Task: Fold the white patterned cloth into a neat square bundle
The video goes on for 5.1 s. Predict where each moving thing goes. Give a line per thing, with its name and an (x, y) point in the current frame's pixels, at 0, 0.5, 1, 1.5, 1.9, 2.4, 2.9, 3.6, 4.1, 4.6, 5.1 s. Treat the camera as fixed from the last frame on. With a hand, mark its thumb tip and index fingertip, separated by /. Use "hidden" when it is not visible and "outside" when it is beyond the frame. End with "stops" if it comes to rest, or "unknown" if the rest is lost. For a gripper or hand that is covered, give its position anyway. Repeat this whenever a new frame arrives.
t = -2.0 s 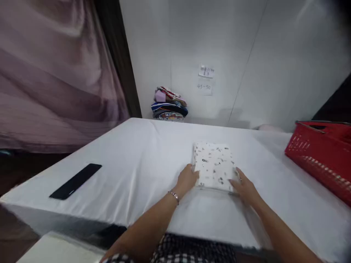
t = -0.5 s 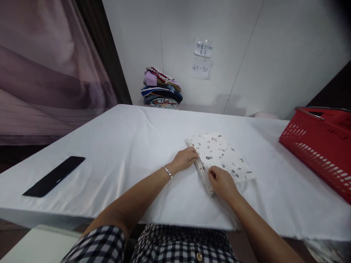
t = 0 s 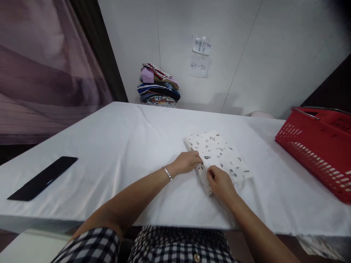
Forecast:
white patterned cloth: (217, 158) (217, 158) (217, 157) (216, 157) (217, 157) (218, 157) (217, 156) (213, 160) (219, 151) stops
left hand: (199, 162)/(202, 166) (196, 164)/(198, 168) (194, 165)/(202, 166) (192, 164)/(200, 165) (192, 158)/(197, 159) (183, 143)/(189, 141) (188, 138)/(187, 138) (186, 138)/(188, 139) (185, 160)/(185, 153) (187, 162)/(187, 153) (191, 138)/(188, 138)
right hand: (210, 173)/(208, 175) (206, 173)/(207, 174) (207, 174)/(207, 176) (208, 180)/(202, 172) (209, 182)/(202, 172) (206, 183)/(200, 174) (204, 185)/(199, 175) (237, 163)/(239, 159) unknown

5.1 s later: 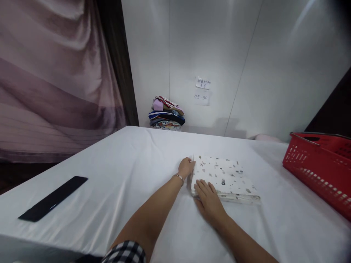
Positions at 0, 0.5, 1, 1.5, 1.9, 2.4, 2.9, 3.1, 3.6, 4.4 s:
left hand: (194, 161)/(192, 161) (197, 157)/(194, 158) (196, 155)/(192, 158) (197, 156)/(194, 157) (196, 155)/(193, 155) (195, 155)/(194, 157) (195, 170)/(193, 172) (193, 174)/(193, 176) (195, 187)/(194, 186) (197, 191)/(193, 190)
right hand: (199, 199)/(193, 186) (200, 201)/(191, 188) (200, 203)/(192, 188) (197, 203)/(191, 187) (197, 203)/(191, 187) (198, 203)/(192, 188) (199, 199)/(193, 187) (199, 196)/(195, 185) (198, 192)/(195, 187) (203, 188)/(198, 186)

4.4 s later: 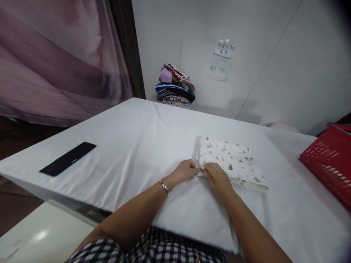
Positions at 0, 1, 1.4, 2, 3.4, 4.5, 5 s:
white patterned cloth: (230, 162) (231, 162) (231, 162) (231, 162) (229, 165) (225, 164) (223, 164)
left hand: (200, 172)/(196, 170) (203, 174)/(196, 173) (199, 172)/(196, 172) (200, 170)/(197, 165) (202, 172)/(197, 167) (199, 168)/(195, 161) (199, 167)/(196, 160)
right hand: (207, 170)/(202, 168) (209, 169)/(205, 166) (205, 172)/(201, 170) (204, 174)/(200, 169) (208, 171)/(205, 165) (268, 183)/(263, 180) (259, 191)/(259, 180)

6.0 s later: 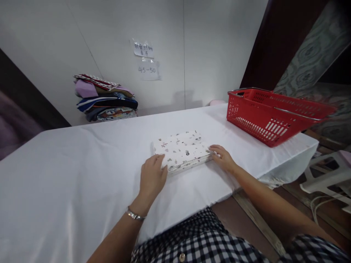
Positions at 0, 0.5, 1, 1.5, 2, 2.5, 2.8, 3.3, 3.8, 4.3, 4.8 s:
left hand: (166, 167)/(165, 157) (178, 163)/(179, 167) (177, 162)/(178, 165) (177, 162)/(177, 165) (177, 162)/(178, 165) (177, 163)/(178, 166) (177, 164)/(178, 167) (177, 159)/(178, 164) (202, 137)/(200, 134) (201, 137)/(200, 133) (181, 160)/(181, 155)
right hand: (213, 155)/(209, 150) (214, 154)/(210, 152) (214, 152)/(212, 151) (214, 153)/(208, 151) (213, 153)/(212, 156) (214, 153)/(211, 156) (213, 153)/(213, 156) (215, 155)/(212, 156) (214, 155)/(211, 155) (215, 157)/(212, 157) (215, 159)/(214, 159)

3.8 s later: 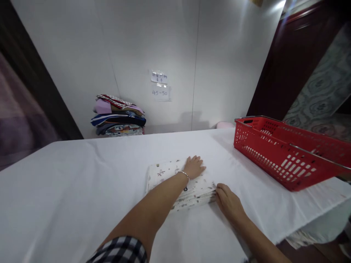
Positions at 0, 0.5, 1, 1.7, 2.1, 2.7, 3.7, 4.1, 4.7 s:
white patterned cloth: (181, 183) (181, 184) (183, 184) (181, 189) (181, 186) (178, 186) (173, 176) (175, 178) (178, 177)
left hand: (205, 168)/(204, 163) (204, 167)/(203, 161) (177, 198)/(178, 190) (151, 205)/(148, 197) (150, 208)/(149, 203) (149, 210)/(149, 203) (148, 203)/(148, 189) (148, 203)/(145, 202) (147, 198)/(146, 203)
right hand: (219, 194)/(214, 193) (220, 197)/(215, 196) (219, 201)/(217, 199) (166, 181)/(162, 176) (154, 175)/(156, 168) (148, 166)/(157, 170) (160, 177)/(159, 174) (154, 194)/(152, 194) (154, 195)/(151, 195)

